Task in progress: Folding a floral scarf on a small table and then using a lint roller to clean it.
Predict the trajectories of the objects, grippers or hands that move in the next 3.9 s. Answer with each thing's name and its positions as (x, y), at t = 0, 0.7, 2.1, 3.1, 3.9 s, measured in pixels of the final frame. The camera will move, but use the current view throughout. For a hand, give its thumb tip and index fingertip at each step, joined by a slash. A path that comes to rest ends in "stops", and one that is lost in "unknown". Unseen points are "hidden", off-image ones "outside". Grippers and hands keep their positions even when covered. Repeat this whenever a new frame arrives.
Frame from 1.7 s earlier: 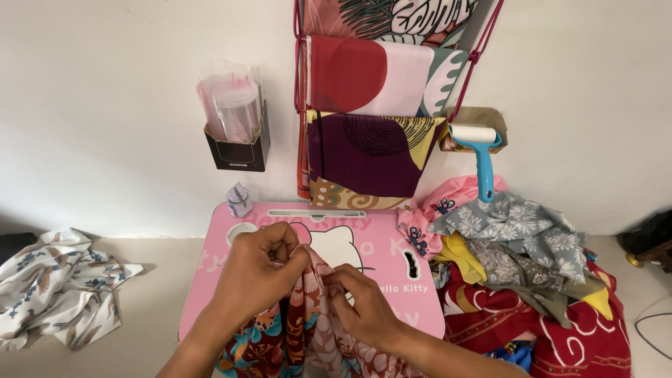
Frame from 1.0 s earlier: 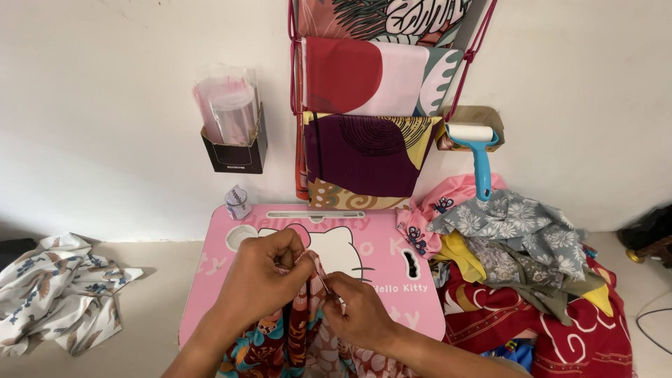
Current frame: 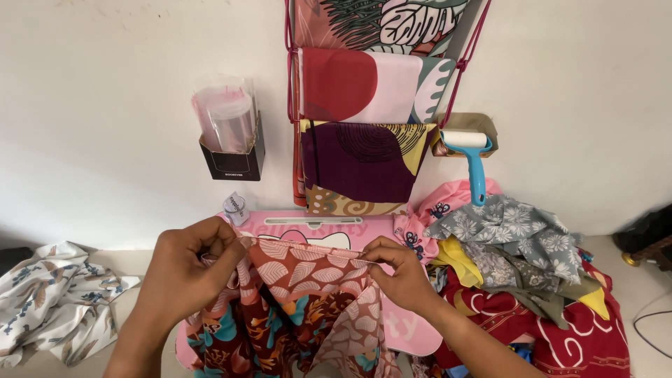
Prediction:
maroon floral scarf with pink leaf border: (292, 310) (299, 309) (312, 348) (303, 329) (294, 321)
left hand: (240, 248)/(233, 264) (235, 247)/(227, 261) (332, 290)/(327, 293) (297, 260)/(299, 261) (272, 239)/(282, 244)
right hand: (373, 270)/(363, 266) (375, 266)/(371, 251) (352, 286)/(347, 278) (349, 286)/(349, 273) (328, 299)/(320, 301)

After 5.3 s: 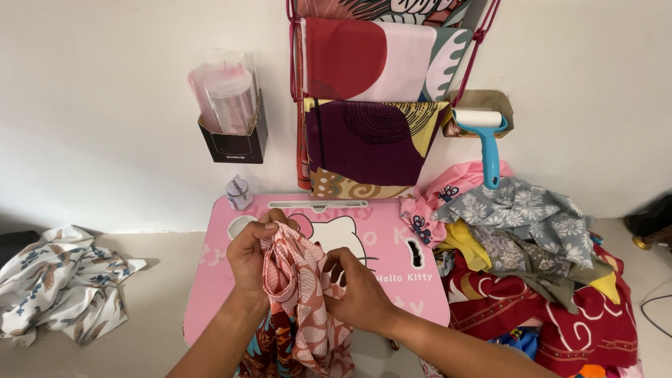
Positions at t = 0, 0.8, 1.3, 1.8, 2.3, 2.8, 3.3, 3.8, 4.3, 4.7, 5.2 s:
maroon floral scarf with pink leaf border: (297, 310) (264, 300) (254, 301) (254, 298) (253, 299) (264, 288) (279, 288) (285, 291) (295, 292) (332, 294) (323, 298)
left hand: (269, 230)/(268, 241) (176, 207)/(188, 212) (159, 205)/(169, 206) (160, 201)/(171, 203) (150, 201)/(162, 208) (147, 194)/(161, 201) (170, 199)/(173, 206) (168, 198)/(171, 202) (164, 211)/(164, 218) (245, 204)/(247, 209) (283, 231)/(277, 228)
right hand: (320, 297)/(326, 265) (334, 297)/(324, 277) (321, 333)/(313, 327) (302, 343)/(301, 332) (332, 296)/(333, 294) (390, 248)/(391, 246) (419, 239)/(424, 238) (428, 243)/(425, 234) (459, 246)/(464, 244) (460, 196)/(456, 185) (404, 225)/(397, 214)

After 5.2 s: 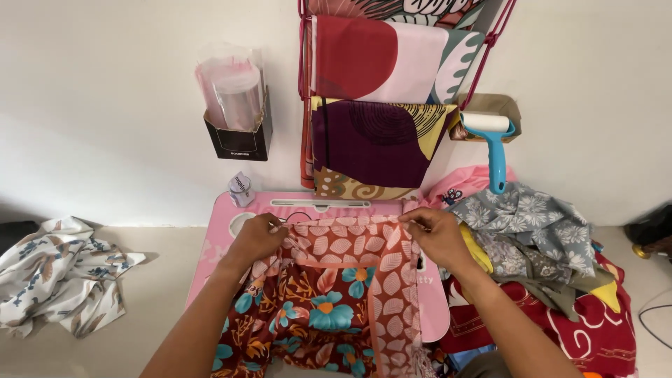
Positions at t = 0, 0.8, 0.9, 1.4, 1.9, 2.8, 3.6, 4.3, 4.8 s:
maroon floral scarf with pink leaf border: (323, 299) (325, 315) (326, 315) (323, 312) (325, 315) (324, 313) (322, 321) (322, 319) (323, 315)
left hand: (285, 230)/(279, 228) (343, 268)/(361, 241) (347, 275)/(359, 260) (349, 266)/(348, 264) (352, 263)/(347, 266) (322, 219)/(331, 229) (331, 265)/(334, 260) (328, 269)/(333, 261) (325, 252)/(325, 250)
right hand: (407, 228)/(401, 218) (358, 269)/(352, 260) (355, 266)/(350, 257) (355, 266)/(357, 253) (360, 261)/(359, 259) (349, 270)/(343, 264) (340, 273)/(346, 274) (344, 274)/(345, 273) (352, 256)/(350, 247)

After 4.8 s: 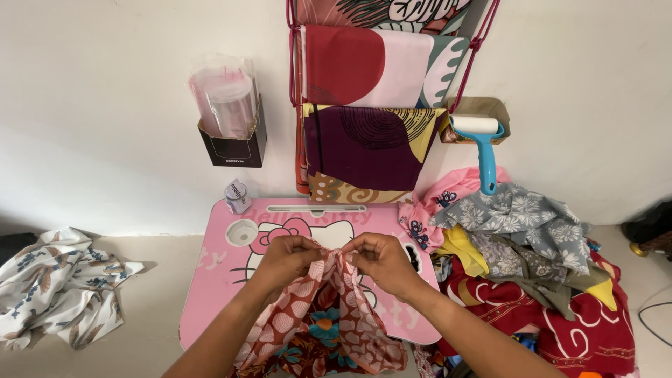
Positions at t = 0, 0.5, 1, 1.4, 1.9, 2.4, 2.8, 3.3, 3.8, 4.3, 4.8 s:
maroon floral scarf with pink leaf border: (320, 318) (325, 317) (326, 317) (324, 316) (325, 317) (327, 320) (329, 321) (328, 321) (326, 319) (333, 318) (350, 298)
left hand: (321, 256)/(321, 254) (336, 252)/(336, 256) (334, 252)/(342, 258) (332, 259)/(347, 258) (345, 264)/(345, 254) (354, 276)/(351, 271) (360, 275)/(357, 271) (359, 281)/(351, 283) (362, 269)/(355, 297) (359, 287)/(351, 290) (336, 311)/(325, 304)
right hand: (347, 258)/(345, 249) (345, 257)/(340, 246) (350, 257)/(343, 253) (350, 262)/(348, 252) (357, 266)/(353, 260) (369, 276)/(365, 271) (372, 276)/(370, 272) (366, 276)/(369, 274) (391, 275)/(391, 267) (407, 258)/(407, 252) (441, 218)/(447, 210)

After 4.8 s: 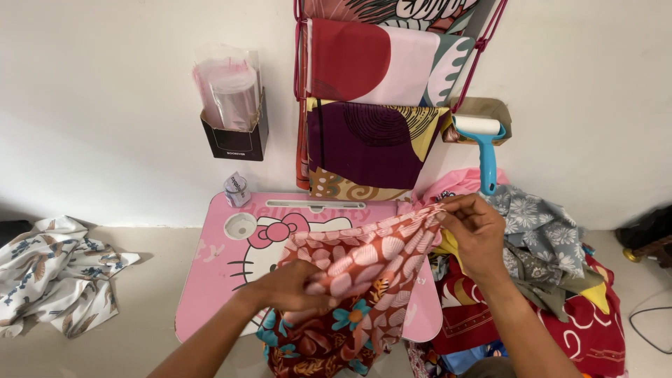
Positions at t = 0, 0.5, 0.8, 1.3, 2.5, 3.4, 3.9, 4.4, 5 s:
maroon floral scarf with pink leaf border: (346, 294) (350, 299) (339, 300) (311, 305) (301, 304) (301, 318) (285, 323) (299, 308) (290, 315)
left hand: (332, 307)/(321, 300) (267, 277)/(246, 276) (247, 272)/(230, 265) (187, 244)/(185, 240) (115, 247)/(115, 227) outside outside (1, 203)/(26, 176) outside
right hand: (439, 218)/(446, 210) (473, 215)/(481, 213) (481, 216)/(490, 214) (463, 236)/(469, 233) (505, 215)/(514, 200) (616, 214)/(632, 202) (645, 224)/(653, 195) (568, 216)/(574, 207) (590, 216)/(595, 211)

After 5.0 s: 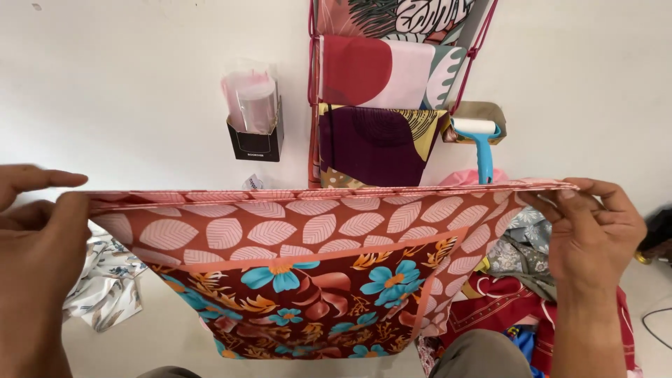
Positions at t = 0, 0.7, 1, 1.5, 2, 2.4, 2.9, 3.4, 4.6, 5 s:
maroon floral scarf with pink leaf border: (310, 273) (318, 281) (315, 281) (319, 309) (314, 262) (314, 272) (322, 268) (321, 229) (335, 268) (332, 272)
left hand: (64, 214)/(65, 180) (117, 225)/(120, 205) (106, 210)/(114, 188) (55, 216)/(54, 191) (155, 185)/(154, 168) (83, 202)/(73, 186) (180, 171)/(186, 165) (211, 137)/(211, 133) (226, 302)/(232, 298) (227, 329)/(233, 318)
right hand: (571, 191)/(575, 186) (568, 191)/(569, 187) (571, 201)/(575, 197) (598, 197)/(616, 187) (496, 181)/(498, 175) (574, 185)/(575, 181) (485, 170)/(484, 164) (458, 139)/(462, 134) (462, 279)/(458, 271) (449, 298)/(447, 293)

